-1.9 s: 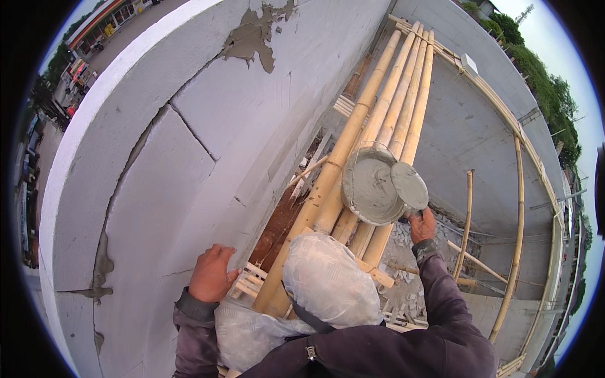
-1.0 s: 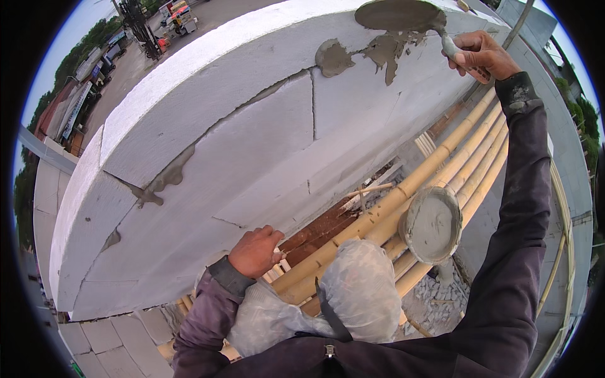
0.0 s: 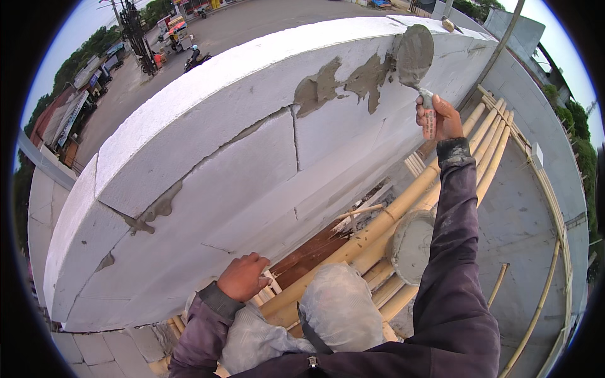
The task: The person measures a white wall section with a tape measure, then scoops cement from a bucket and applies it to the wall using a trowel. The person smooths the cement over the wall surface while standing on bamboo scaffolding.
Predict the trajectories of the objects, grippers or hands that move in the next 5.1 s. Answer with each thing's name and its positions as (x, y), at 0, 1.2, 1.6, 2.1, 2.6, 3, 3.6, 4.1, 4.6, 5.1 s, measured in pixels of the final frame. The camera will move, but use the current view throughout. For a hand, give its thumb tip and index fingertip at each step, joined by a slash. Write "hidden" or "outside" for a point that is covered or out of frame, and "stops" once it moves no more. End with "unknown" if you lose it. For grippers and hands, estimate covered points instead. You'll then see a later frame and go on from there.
oval-bladed trowel with orange handle: (416, 68) (285, 162) (227, 244) (223, 211) (272, 135) (428, 152) (450, 261) (437, 235) (439, 259) (432, 173)
left hand: (268, 282)/(267, 264) (257, 292)/(255, 274) (274, 281)/(273, 267) (269, 291)/(271, 275) (269, 291)/(267, 278) (261, 289)/(262, 273) (256, 282)/(261, 266) (257, 281)/(262, 266) (260, 279)/(263, 264) (269, 282)/(269, 267)
right hand: (432, 95)/(417, 101) (324, 185)/(298, 199) (253, 276)/(255, 250) (243, 263)/(253, 240) (316, 177)/(321, 159) (440, 210)/(440, 199) (470, 266)/(469, 263) (456, 240)/(454, 235) (430, 279)/(441, 267) (432, 211)/(435, 192)

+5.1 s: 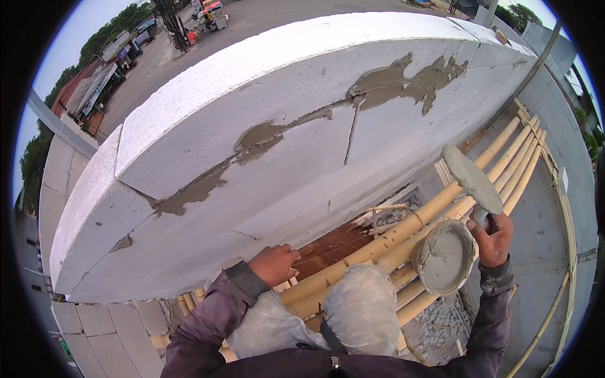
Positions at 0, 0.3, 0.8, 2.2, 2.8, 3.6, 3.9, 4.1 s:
oval-bladed trowel with orange handle: (476, 187) (386, 94) (380, 136) (274, 172) (462, 93) (371, 133) (411, 112) (429, 102)
right hand: (471, 225)/(476, 206) (438, 133)/(447, 134) (411, 174)/(418, 164) (304, 221)/(319, 210) (440, 127)/(437, 136) (363, 182)/(377, 182) (407, 156)/(414, 155) (426, 143)/(431, 145)

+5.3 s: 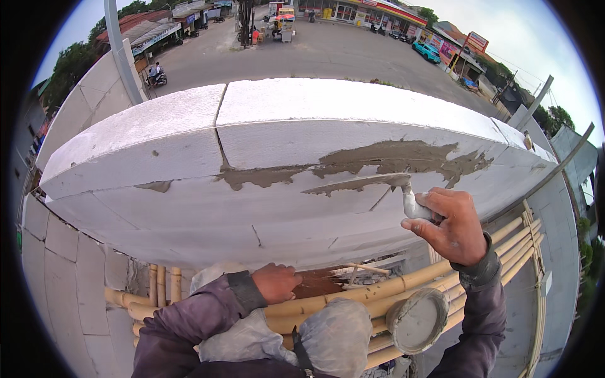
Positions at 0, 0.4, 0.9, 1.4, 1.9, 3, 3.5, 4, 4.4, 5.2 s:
oval-bladed trowel with orange handle: (376, 181) (429, 156) (401, 174) (386, 165) (370, 166) (437, 211) (468, 192) (437, 275) (433, 345) (427, 337)
left hand: (291, 297)/(295, 282) (288, 298)/(292, 283) (283, 297)/(290, 282) (283, 298)/(290, 285) (281, 298)/(286, 284) (273, 295)/(280, 281) (270, 295)/(278, 280) (275, 285)/(288, 273) (272, 292)/(290, 281) (287, 311)/(296, 298)
right hand: (411, 224)/(422, 204) (419, 211)/(431, 207) (394, 222)/(399, 216) (389, 209)/(373, 209) (378, 216)/(381, 215) (430, 229)/(416, 228) (466, 207)/(451, 206) (430, 300)/(421, 303) (440, 362)/(443, 361) (408, 355)/(422, 354)

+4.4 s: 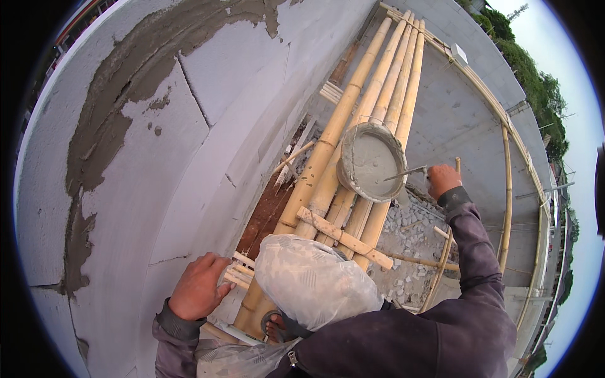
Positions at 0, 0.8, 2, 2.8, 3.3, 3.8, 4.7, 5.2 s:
oval-bladed trowel with orange handle: (408, 173) (396, 167) (120, 342) (125, 362) (216, 164) hidden hidden hidden
left hand: (231, 288)/(229, 264) (261, 283)/(254, 264) outside outside outside outside (208, 344)/(198, 353) (207, 350)/(196, 360)
right hand: (432, 182)/(433, 179) (397, 195)/(407, 183) (168, 363)/(153, 345) (162, 372)/(149, 359) (244, 231)/(247, 218) (335, 171)/(330, 175) (303, 181)/(308, 185) (314, 179)/(321, 183)

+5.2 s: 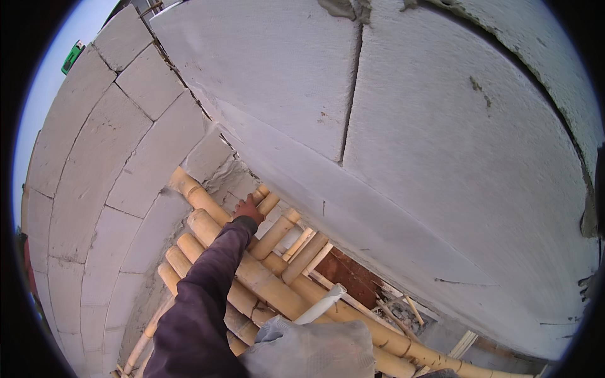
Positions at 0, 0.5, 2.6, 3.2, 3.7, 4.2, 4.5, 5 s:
oval-bladed trowel with orange handle: hidden outside (528, 258) (337, 119) (579, 131) (552, 173) (434, 120) (550, 195)
left hand: (263, 217)/(250, 194) (257, 214)/(244, 190) (192, 244)/(176, 233) (191, 281)/(175, 286) (191, 282)/(174, 287) (189, 279)/(173, 285) (193, 277)/(173, 286) (191, 274)/(171, 281)
right hand: (453, 375)/outside outside (507, 372)/(513, 347) (324, 278)/(373, 270) (530, 315)/(508, 298) (469, 341)/(466, 316) (376, 266)/(403, 281) (558, 329)/(533, 320)

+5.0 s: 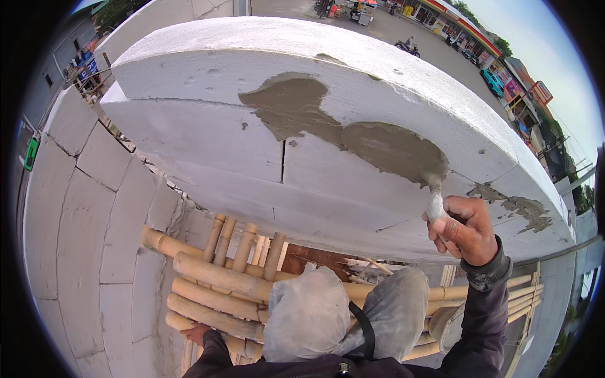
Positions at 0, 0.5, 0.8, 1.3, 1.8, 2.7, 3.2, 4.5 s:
oval-bladed trowel with orange handle: (407, 160) (281, 167) (376, 167) (493, 309) (449, 345) (512, 244) (181, 111) (162, 104)
right hand: (443, 223)/(434, 225) (296, 235)/(309, 224) (364, 236)/(371, 228) (480, 330)/(482, 333) (442, 360)/(445, 360) (469, 273)/(476, 265) (206, 157)/(224, 170) (165, 173)/(181, 173)

